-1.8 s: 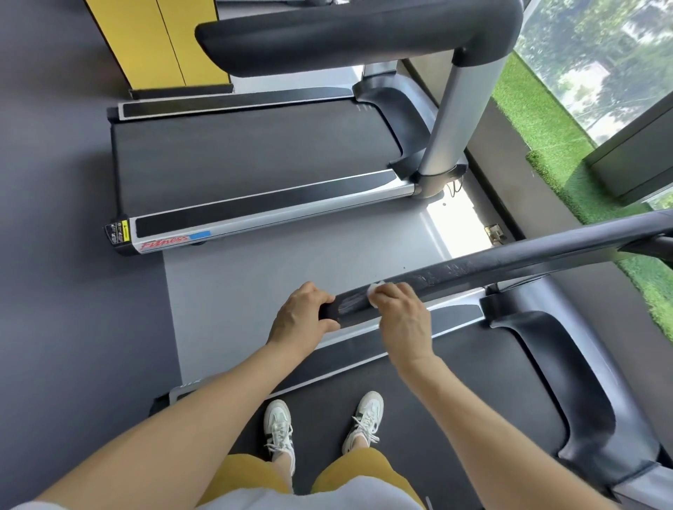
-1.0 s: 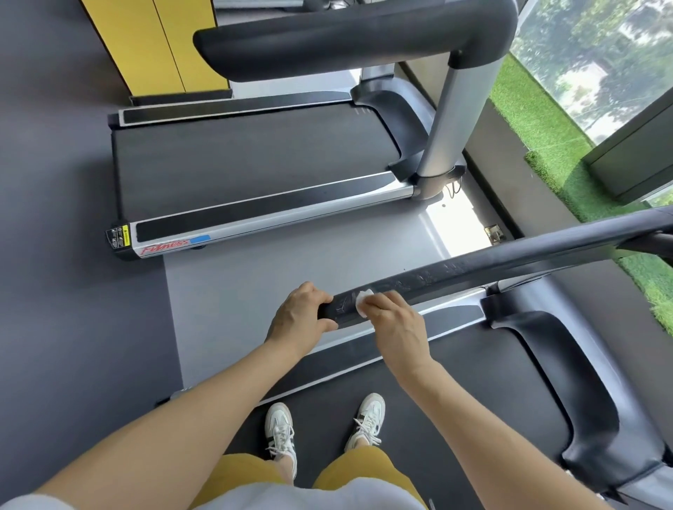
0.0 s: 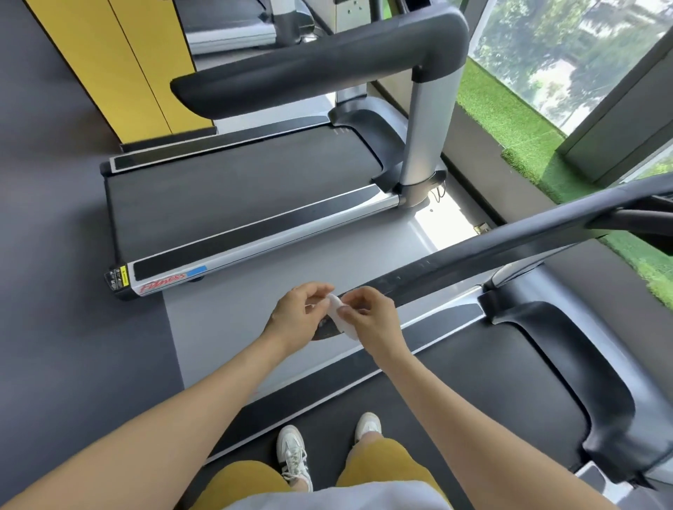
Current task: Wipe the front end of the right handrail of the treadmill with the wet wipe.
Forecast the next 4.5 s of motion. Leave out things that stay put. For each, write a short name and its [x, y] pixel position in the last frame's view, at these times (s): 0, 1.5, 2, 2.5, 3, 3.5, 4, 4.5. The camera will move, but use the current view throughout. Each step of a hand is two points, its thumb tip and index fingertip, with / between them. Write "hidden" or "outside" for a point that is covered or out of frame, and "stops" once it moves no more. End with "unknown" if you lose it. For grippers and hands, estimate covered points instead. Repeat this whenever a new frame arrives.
white wet wipe: [340, 313] [332, 309] [322, 317] [394, 271] [437, 254] [333, 306] [301, 324] [313, 309]
left hand: [326, 299]/[334, 290] [289, 319]/[296, 311] [267, 325]/[276, 317] [327, 292]/[333, 284] [343, 283]/[347, 275] [296, 316]/[303, 306] [264, 334]/[273, 324] [275, 309]/[281, 300]
right hand: [338, 306]/[341, 305] [358, 326]/[336, 299] [341, 338]/[327, 312] [405, 276]/[391, 265] [459, 256]/[442, 247] [350, 307]/[334, 298] [316, 336]/[299, 328] [324, 308]/[321, 305]

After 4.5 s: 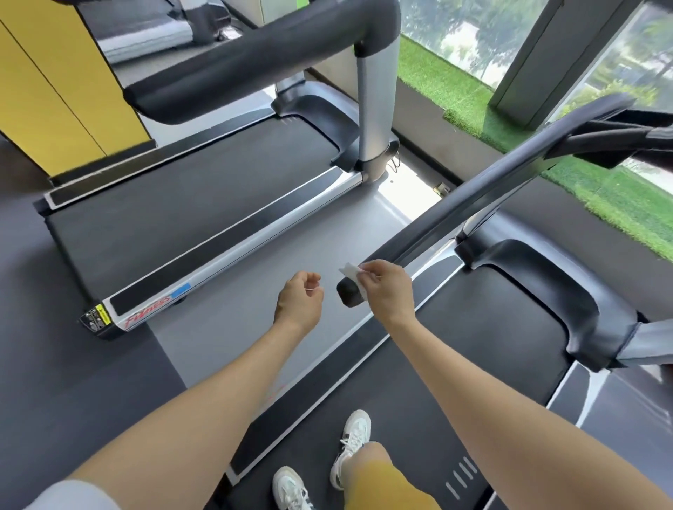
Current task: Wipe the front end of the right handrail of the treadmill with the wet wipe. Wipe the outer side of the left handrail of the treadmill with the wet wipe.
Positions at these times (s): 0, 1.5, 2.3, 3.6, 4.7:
white wet wipe: [353, 274] [398, 145] [542, 102] [583, 109] [593, 103]
left hand: [317, 284]/[318, 276] [398, 143]/[399, 139] [539, 101]/[541, 101] [577, 108]/[582, 114] [586, 104]/[588, 108]
right hand: [364, 270]/[359, 269] [457, 156]/[459, 156] [573, 96]/[579, 97] [576, 111]/[576, 115] [577, 121]/[576, 115]

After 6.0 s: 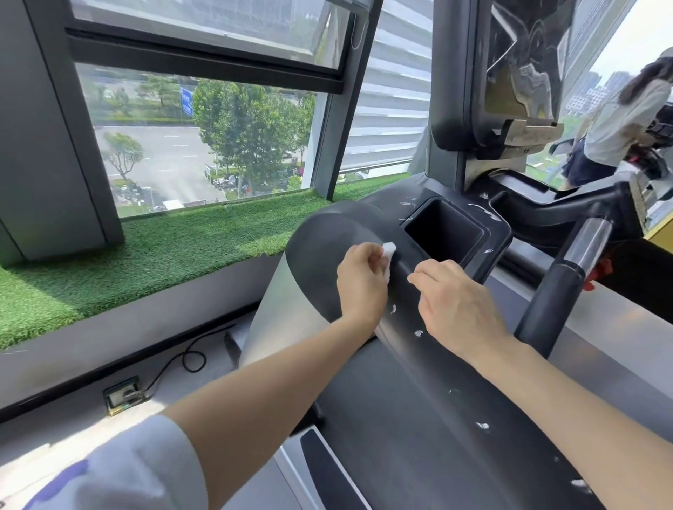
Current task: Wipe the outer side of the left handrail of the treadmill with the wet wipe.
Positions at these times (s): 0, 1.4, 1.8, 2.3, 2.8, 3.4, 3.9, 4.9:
white wet wipe: [388, 254] [357, 242] [369, 219] [368, 254] [373, 286] [365, 254] [388, 287] [390, 251]
left hand: [385, 251]/[382, 259] [348, 248]/[355, 248] [358, 218]/[363, 222] [359, 259]/[364, 260] [367, 292]/[372, 293] [357, 258]/[362, 258] [379, 295]/[386, 292] [374, 262]/[383, 259]
right hand: [430, 299]/[420, 292] [432, 302]/[420, 296] [434, 302]/[422, 297] [433, 313]/[422, 304] [440, 329]/[425, 316] [437, 335]/[424, 320] [440, 342]/[429, 330] [440, 341]/[427, 334]

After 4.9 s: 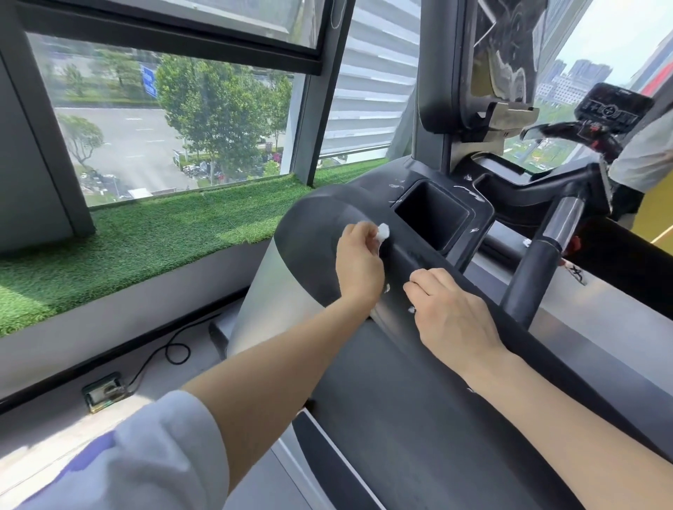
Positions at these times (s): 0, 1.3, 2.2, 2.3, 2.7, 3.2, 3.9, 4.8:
white wet wipe: [383, 232] [422, 321] [398, 301] [385, 271] [379, 281] [391, 279] [405, 297] [396, 286]
left hand: [367, 244]/[376, 240] [412, 329]/[421, 330] [390, 307]/[397, 308] [379, 276]/[384, 278] [375, 285]/[380, 287] [383, 286]/[391, 287] [399, 304]/[405, 304] [388, 292]/[395, 293]
right hand: [432, 316]/[420, 310] [477, 371]/[469, 354] [477, 349]/[458, 358] [474, 346]/[457, 354] [472, 342]/[455, 353] [482, 359]/[460, 354] [485, 372]/[465, 357] [509, 370]/[480, 357]

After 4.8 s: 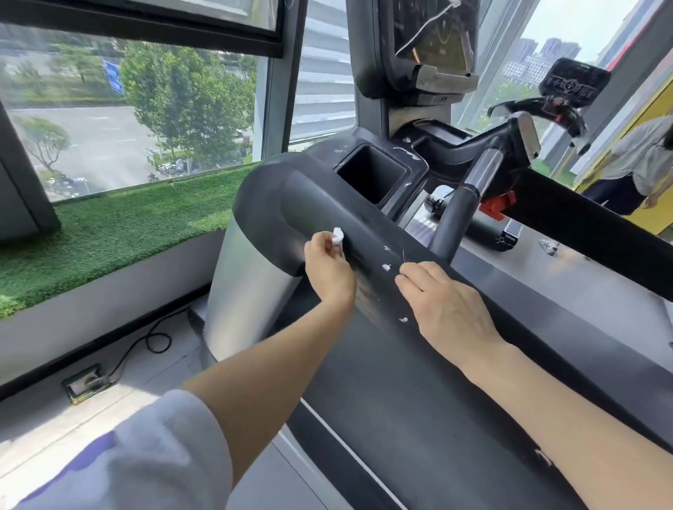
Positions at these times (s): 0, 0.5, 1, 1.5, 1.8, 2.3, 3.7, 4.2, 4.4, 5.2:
white wet wipe: [338, 237] [375, 254] [392, 271] [386, 242] [386, 240] [368, 238] [404, 302] [397, 310] [406, 315] [367, 281]
left hand: [330, 243]/[337, 244] [372, 259]/[377, 263] [384, 279]/[390, 280] [382, 240]/[384, 252] [382, 234]/[381, 246] [364, 237]/[367, 243] [396, 313]/[404, 308] [391, 317]/[400, 316] [397, 320]/[405, 321] [360, 279]/[370, 290]
right hand: [426, 293]/[407, 288] [455, 318]/[440, 309] [457, 326]/[444, 312] [453, 325]/[442, 304] [453, 323]/[441, 301] [452, 323]/[441, 305] [464, 318]/[447, 321] [480, 332]/[458, 333] [479, 342]/[462, 339] [480, 334]/[455, 337]

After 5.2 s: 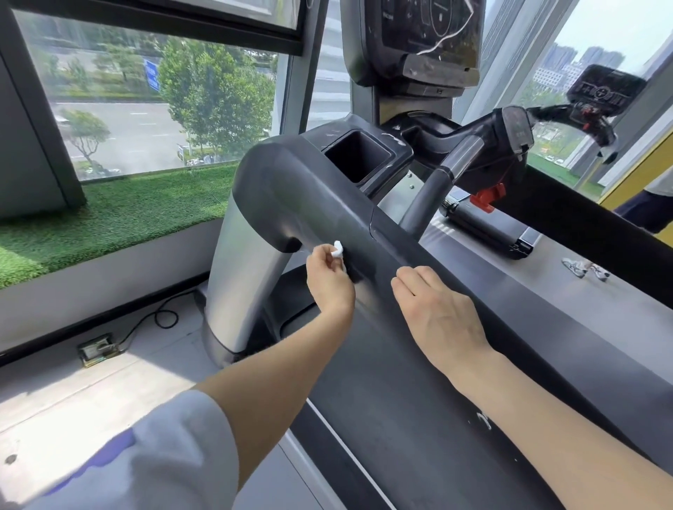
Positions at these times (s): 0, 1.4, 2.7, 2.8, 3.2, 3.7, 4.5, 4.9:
white wet wipe: [338, 251] [354, 294] [399, 343] [415, 361] [397, 346] [397, 276] [411, 299] [422, 299]
left hand: [332, 249]/[340, 259] [341, 293]/[339, 290] [349, 340]/[355, 332] [363, 351]/[369, 351] [400, 342]/[403, 336] [394, 293]/[399, 282] [401, 308]/[410, 310] [415, 305]/[420, 308]
right hand: [427, 297]/[408, 301] [347, 276]/[350, 271] [398, 329]/[403, 333] [417, 341]/[409, 344] [409, 331]/[397, 325] [480, 328]/[455, 318] [473, 369]/[459, 363] [473, 369]/[458, 362]

